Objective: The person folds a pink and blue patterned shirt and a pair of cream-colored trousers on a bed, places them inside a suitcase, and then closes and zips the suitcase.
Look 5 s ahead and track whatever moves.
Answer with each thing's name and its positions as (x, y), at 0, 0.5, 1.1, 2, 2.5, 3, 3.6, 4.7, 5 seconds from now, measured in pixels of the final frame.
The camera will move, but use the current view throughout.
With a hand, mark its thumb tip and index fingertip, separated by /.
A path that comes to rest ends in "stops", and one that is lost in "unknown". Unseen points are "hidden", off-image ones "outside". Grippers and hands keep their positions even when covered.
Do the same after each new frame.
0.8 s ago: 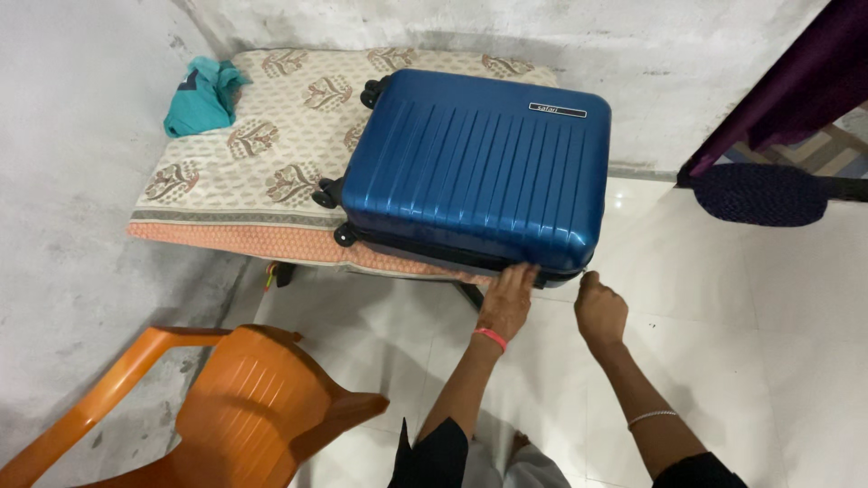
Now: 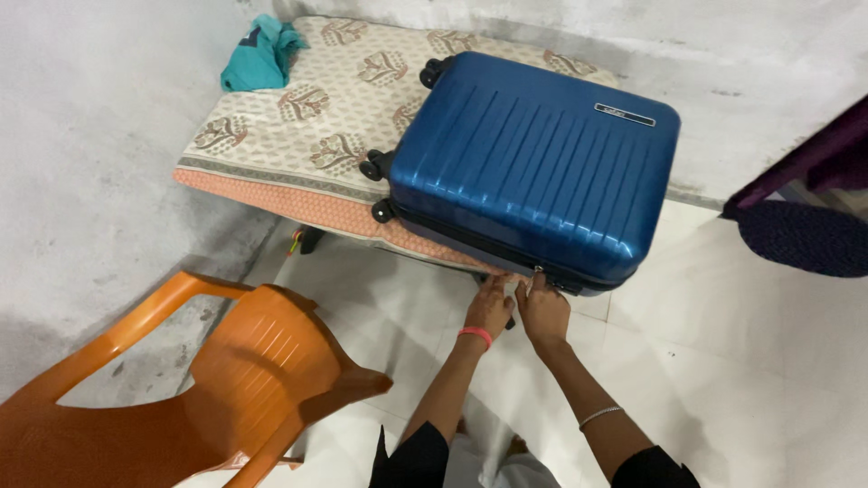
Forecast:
blue hard-shell suitcase: (534, 169) (541, 167) (553, 166) (557, 170) (538, 159) (538, 159) (544, 156) (551, 176) (550, 170)
left hand: (508, 298)/(510, 277) (470, 269)/(482, 259) (429, 232)/(432, 234) (405, 203)/(409, 204) (404, 199)/(406, 198) (409, 165)/(415, 165) (441, 119)/(446, 120) (493, 111)/(502, 115) (472, 112)/(480, 116)
right hand: (522, 283)/(538, 275) (472, 261)/(483, 253) (416, 235)/(427, 238) (387, 204)/(396, 210) (373, 158)/(371, 144) (411, 106)/(413, 99) (458, 52)/(469, 45) (495, 52)/(505, 66) (496, 34)/(503, 43)

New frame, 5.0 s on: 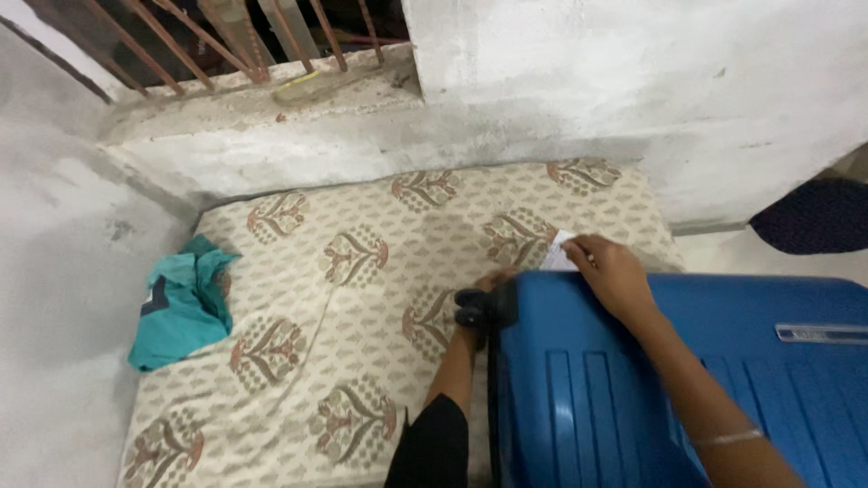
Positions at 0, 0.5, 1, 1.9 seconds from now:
blue hard-shell suitcase: (692, 390) (696, 423) (685, 420) (685, 420)
left hand: (505, 285)/(515, 285) (478, 285)/(498, 307) (651, 366)/(652, 395) (657, 383)/(657, 415)
right hand: (568, 247)/(570, 245) (672, 295)/(643, 334) (708, 352)/(689, 408) (724, 363)/(702, 425)

